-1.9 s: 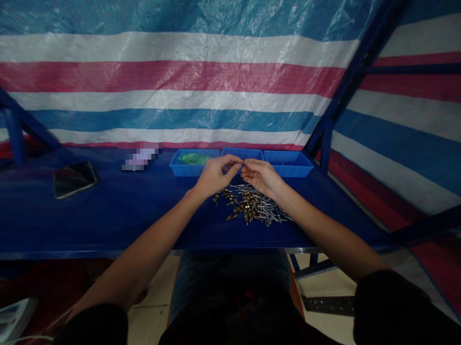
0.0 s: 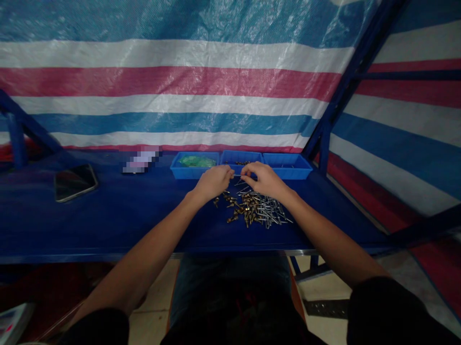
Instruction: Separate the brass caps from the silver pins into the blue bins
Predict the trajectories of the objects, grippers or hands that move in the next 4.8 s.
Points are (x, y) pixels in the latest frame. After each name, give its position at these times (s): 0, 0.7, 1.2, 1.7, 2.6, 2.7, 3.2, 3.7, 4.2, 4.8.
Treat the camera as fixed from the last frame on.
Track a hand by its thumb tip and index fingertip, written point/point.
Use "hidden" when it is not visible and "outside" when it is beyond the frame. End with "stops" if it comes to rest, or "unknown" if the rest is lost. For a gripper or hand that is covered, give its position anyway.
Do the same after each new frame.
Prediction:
silver pin with brass cap: (237, 175) (239, 169) (287, 143) hidden hidden hidden hidden hidden hidden hidden
silver pin with brass cap: hidden hidden (233, 183) (233, 182) (238, 176) (239, 176) (240, 178) (235, 179) (236, 176) (240, 172)
left hand: (232, 171)/(231, 180) (234, 167)/(235, 173) (219, 181)/(227, 182) (224, 182)/(227, 183) (237, 172)/(237, 178) (238, 172)/(238, 178) (239, 176)/(238, 179) (233, 175)/(237, 176) stops
right hand: (242, 178)/(242, 178) (243, 172)/(242, 173) (289, 144)/(286, 150) (265, 155)/(265, 157) (235, 179)/(241, 186) (236, 178)/(241, 186) (237, 182)/(243, 190) (235, 182)/(237, 186) (238, 182)/(236, 181) (243, 172)/(241, 177)

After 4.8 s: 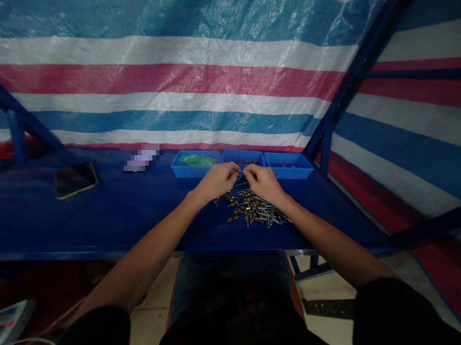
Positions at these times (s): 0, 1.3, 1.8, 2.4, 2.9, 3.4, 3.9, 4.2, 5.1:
left hand: (236, 174)/(240, 173) (237, 173)/(238, 179) (239, 178)/(240, 178) (235, 173)/(238, 176) (235, 173)/(237, 177) (231, 186)/(229, 186) (233, 175)/(235, 177) (234, 173)/(237, 175) (238, 176)/(239, 177)
right hand: (244, 172)/(242, 177) (242, 178)/(241, 180) (245, 179)/(242, 181) (242, 181)/(241, 178) (248, 168)/(249, 175) (263, 155)/(267, 153) (245, 178)/(242, 176) stops

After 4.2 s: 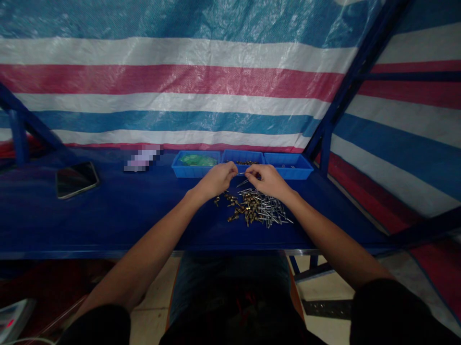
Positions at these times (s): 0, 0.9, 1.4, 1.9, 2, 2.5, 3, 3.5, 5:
silver pin with brass cap: (241, 173) (242, 174) (242, 175) (242, 173) (242, 174) (243, 172) (265, 151) hidden hidden
silver pin with brass cap: hidden hidden hidden hidden hidden hidden hidden (232, 189) (242, 169)
left hand: (234, 173)/(237, 175) (238, 176)/(239, 178) (239, 177)/(239, 179) (240, 175)/(240, 177) (240, 175)/(240, 176) (239, 174)/(240, 176) (231, 186)/(234, 183) (224, 189)/(231, 190) (241, 171)/(240, 168)
right hand: (247, 176)/(245, 177) (245, 176)/(245, 177) (244, 177)/(245, 177) (245, 173)/(246, 178) (245, 174)/(245, 177) (245, 170)/(247, 178) (274, 153)/(272, 152) (256, 166)/(255, 164) (243, 174)/(243, 171)

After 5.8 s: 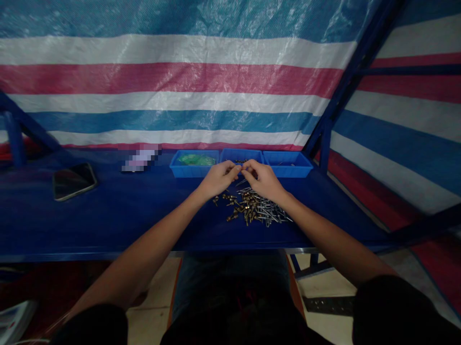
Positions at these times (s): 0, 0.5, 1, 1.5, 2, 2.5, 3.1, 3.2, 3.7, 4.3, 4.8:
silver pin with brass cap: (242, 169) (257, 152) hidden hidden hidden hidden hidden hidden hidden hidden hidden
silver pin with brass cap: hidden (224, 189) (235, 177) (239, 173) (239, 172) (240, 170) (256, 153) (261, 148) hidden hidden hidden
silver pin with brass cap: hidden hidden hidden hidden hidden hidden hidden hidden (218, 188) (235, 173) (238, 173)
left hand: (240, 168)/(238, 175) (224, 188)/(224, 186) (234, 178)/(233, 182) (237, 178)/(239, 176) (236, 173)/(238, 178) (237, 172)/(238, 174) (214, 190)/(219, 186) (215, 192)/(219, 189) (209, 188)/(219, 189) (234, 176)/(236, 168) (236, 174)/(238, 170)
right hand: (243, 172)/(242, 172) (259, 155)/(259, 152) (237, 181)/(234, 179) (240, 172)/(245, 181) (241, 175)/(239, 172) (241, 174)/(240, 173) (257, 155)/(255, 157) (263, 151)/(261, 153) (256, 157)/(256, 153) (236, 177)/(233, 176) (238, 174)/(234, 179)

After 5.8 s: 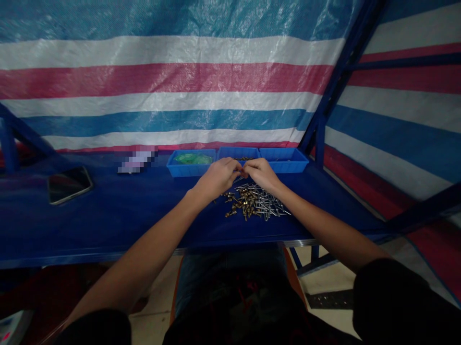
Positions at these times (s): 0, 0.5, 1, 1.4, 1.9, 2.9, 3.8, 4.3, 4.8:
silver pin with brass cap: (243, 170) (243, 168) (240, 167) (238, 166) (234, 166) hidden hidden hidden hidden
silver pin with brass cap: hidden hidden hidden hidden hidden hidden (222, 189) (230, 170) (233, 169)
left hand: (239, 173)/(241, 173) (241, 172)/(243, 169) (238, 174)/(241, 166) (236, 175)/(240, 163) (231, 165)/(233, 157) (218, 189)/(227, 190) (214, 189)/(223, 189) (228, 170)/(225, 168) (232, 171)/(232, 168)
right hand: (245, 170)/(244, 177) (245, 167)/(246, 175) (241, 167)/(245, 177) (238, 166)/(239, 174) (236, 169)/(235, 169) (251, 155)/(249, 157) (248, 165)/(252, 172) (233, 176)/(232, 176) (236, 171)/(235, 173)

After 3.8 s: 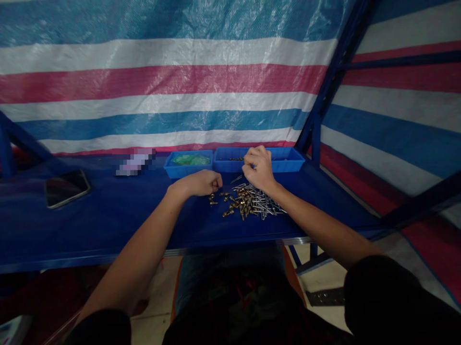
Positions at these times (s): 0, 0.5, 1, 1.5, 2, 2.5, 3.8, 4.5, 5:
silver pin with brass cap: (220, 189) (228, 170) (231, 169) (233, 168) (234, 168) (233, 169) hidden hidden hidden
silver pin with brass cap: hidden hidden hidden hidden hidden hidden hidden (244, 195) (236, 179)
left hand: (212, 189)/(221, 189) (226, 170)/(222, 168) (230, 171)/(230, 168) (230, 170)/(230, 169) (233, 171)/(232, 177) (230, 172)/(232, 178) (239, 200)/(245, 199) (239, 198)/(248, 199) (234, 180)/(236, 183)
right hand: (245, 165)/(249, 172) (230, 176)/(230, 176) (233, 171)/(233, 173) (234, 167)/(236, 173) (234, 166)/(239, 174) (235, 169)/(235, 176) (240, 161)/(241, 160) (240, 163)/(241, 162) (241, 162)/(242, 164)

